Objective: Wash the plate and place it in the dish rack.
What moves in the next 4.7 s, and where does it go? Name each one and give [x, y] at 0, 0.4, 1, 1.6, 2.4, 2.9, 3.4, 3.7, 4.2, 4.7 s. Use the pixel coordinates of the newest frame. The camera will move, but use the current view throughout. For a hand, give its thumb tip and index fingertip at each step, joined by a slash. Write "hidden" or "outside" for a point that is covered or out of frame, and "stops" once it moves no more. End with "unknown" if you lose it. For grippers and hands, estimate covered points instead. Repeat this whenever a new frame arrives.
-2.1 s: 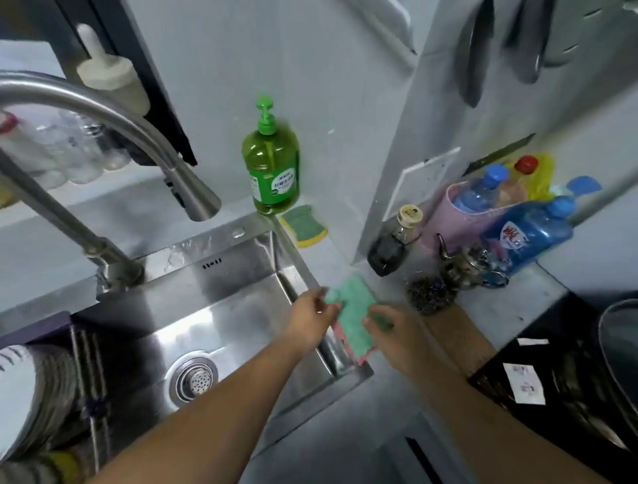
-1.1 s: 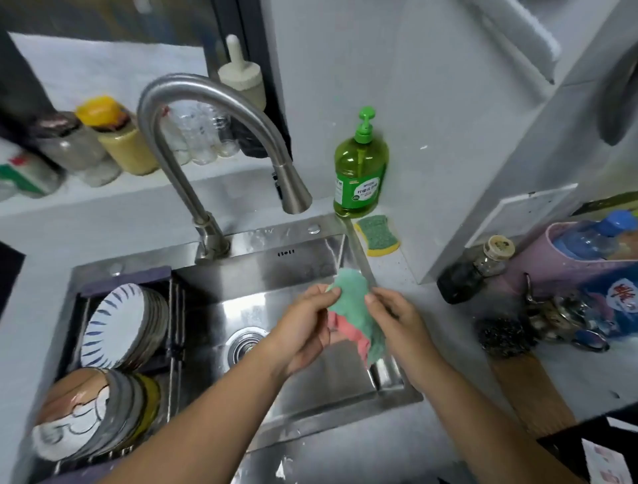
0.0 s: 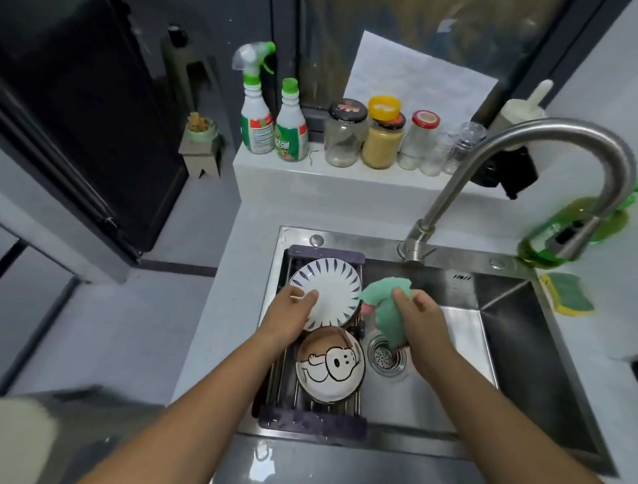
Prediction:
green and pink dishcloth: [387, 307] [373, 285] [365, 294] [369, 289] [416, 262] [487, 270] outside [628, 268] [575, 264] [579, 275]
white plate with blue petal rim: [325, 292] [326, 297] [324, 299] [327, 301] [363, 267] [410, 261] [486, 252] [516, 246] [504, 267] [481, 242]
left hand: [316, 288]/[307, 294] [318, 258]/[303, 258] [319, 254]/[316, 266] [313, 250]/[310, 280] [327, 228]/[335, 249] [374, 217]/[385, 206] [501, 205]/[520, 184] [580, 203]/[555, 178] [532, 222]/[545, 234] [483, 198]/[499, 231]
right hand: [395, 290]/[392, 300] [379, 272]/[376, 279] [373, 280]/[367, 286] [376, 277]/[371, 282] [426, 249]/[418, 254] [504, 257]/[492, 264] outside outside [558, 279]/[565, 277] [604, 333]/[543, 255]

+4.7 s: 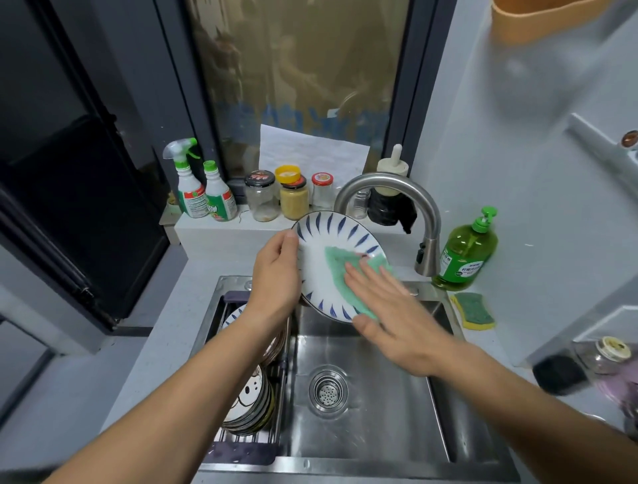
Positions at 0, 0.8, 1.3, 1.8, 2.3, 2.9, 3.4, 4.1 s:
green and pink dishcloth: [353, 277] [324, 280] [358, 270] [365, 265] [363, 288] [407, 248] [395, 237] [345, 228]
white plate with blue petal rim: [337, 266] [356, 289] [357, 298] [333, 273] [341, 271] [363, 275] [358, 284] [350, 282]
left hand: [290, 231]/[304, 253] [301, 267]/[324, 268] [303, 268]/[326, 270] [282, 255]/[297, 265] [295, 266]/[318, 265] [332, 246]/[333, 274] [349, 286]/[340, 260] [340, 274]/[336, 249]
right hand: [354, 314]/[345, 268] [315, 317]/[307, 271] [319, 293]/[330, 256] [366, 300]/[356, 272] [337, 299]/[336, 281] [376, 245]/[380, 232] [393, 248]/[386, 237] [358, 245]/[344, 222]

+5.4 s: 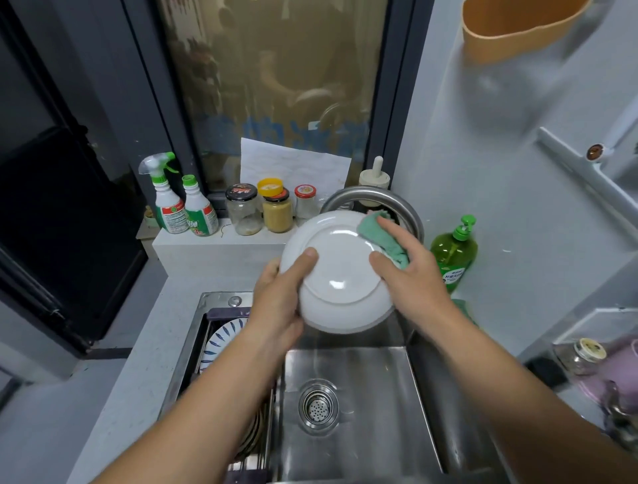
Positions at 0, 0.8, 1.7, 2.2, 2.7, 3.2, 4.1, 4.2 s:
green and pink dishcloth: [383, 237] [373, 246] [355, 263] [385, 275] [364, 278] [297, 290] [287, 291] [286, 288]
white plate with blue petal rim: [340, 271] [340, 277] [318, 281] [337, 276] [332, 291] [269, 317] [261, 290] [262, 288]
left hand: [318, 257]/[312, 256] [328, 285]/[326, 274] [304, 271]/[290, 265] [333, 280]/[309, 257] [283, 251]/[289, 266] [231, 284]/[242, 290] [240, 265]/[250, 271] [241, 265]/[250, 272]
right hand: [373, 254]/[375, 217] [367, 265]/[371, 230] [345, 299]/[355, 255] [395, 228]/[355, 240] [381, 257]/[358, 263] [307, 286]/[296, 287] [292, 291]/[284, 294] [291, 291]/[284, 292]

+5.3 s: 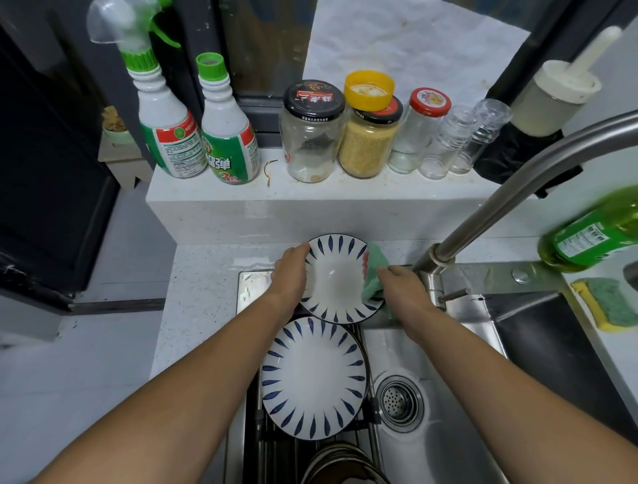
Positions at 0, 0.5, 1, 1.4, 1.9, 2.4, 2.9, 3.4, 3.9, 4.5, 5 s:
green and pink dishcloth: [374, 273] [392, 309] [367, 387] [362, 386] [364, 389] [363, 388] [363, 389] [366, 393] [375, 389] [382, 389] [409, 377]
white plate with blue petal rim: [313, 377] [313, 377] [311, 381] [309, 382] [310, 388] [311, 388] [311, 387] [313, 390] [319, 390] [315, 396] [339, 385]
left hand: [305, 244]/[317, 255] [275, 276]/[282, 285] [300, 308]/[288, 310] [294, 313]/[295, 324] [300, 314]/[301, 339] [294, 312]/[299, 349] [294, 315]/[290, 350] [300, 319]/[296, 353] [310, 326]/[308, 355] [288, 323]/[280, 356] [296, 301]/[286, 327]
right hand: [382, 271]/[373, 278] [412, 309]/[401, 289] [372, 381]/[366, 380] [364, 386]/[362, 369] [367, 381]/[359, 367] [369, 376]/[361, 363] [373, 382]/[363, 367] [375, 379]/[361, 380] [381, 364]/[370, 379] [387, 357]/[368, 374] [427, 346]/[395, 361]

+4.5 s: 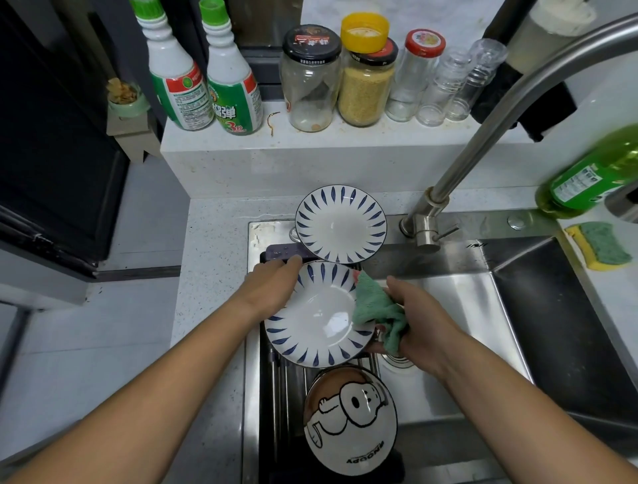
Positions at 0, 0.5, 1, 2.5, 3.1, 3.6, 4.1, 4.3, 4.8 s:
green and pink dishcloth: [378, 309] [401, 295] [532, 308] outside outside outside outside outside outside
white plate with blue petal rim: [319, 314] [340, 298] [470, 308] hidden hidden outside outside outside outside
left hand: [294, 255]/[288, 286] [299, 230]/[292, 252] [395, 251]/[414, 249] unknown
right hand: [382, 282]/[365, 298] [417, 268]/[389, 283] [543, 277]/[507, 294] outside outside outside outside outside outside

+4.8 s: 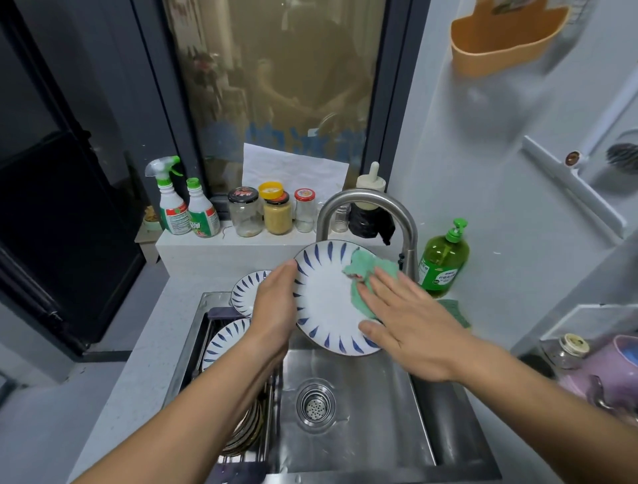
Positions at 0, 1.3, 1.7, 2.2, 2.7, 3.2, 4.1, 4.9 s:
green and pink dishcloth: [369, 279] [355, 272] [385, 283] [354, 306] [364, 311] [375, 298] [385, 252] [400, 256]
white plate with blue petal rim: [342, 296] [377, 312] [359, 303] [345, 294] [348, 296] [358, 304] [371, 315] [358, 284]
left hand: [297, 262]/[307, 278] [324, 278]/[346, 280] [311, 271]/[326, 281] [299, 261]/[307, 266] [300, 284]/[320, 282] [321, 287]/[337, 297] [368, 307]/[357, 284] [345, 280]/[333, 260]
right hand: [366, 325]/[357, 278] [345, 304]/[333, 272] [355, 304]/[362, 274] [363, 334]/[339, 318] [350, 348]/[343, 314] [361, 317]/[360, 297] [377, 275]/[368, 241] [402, 276]/[400, 241]

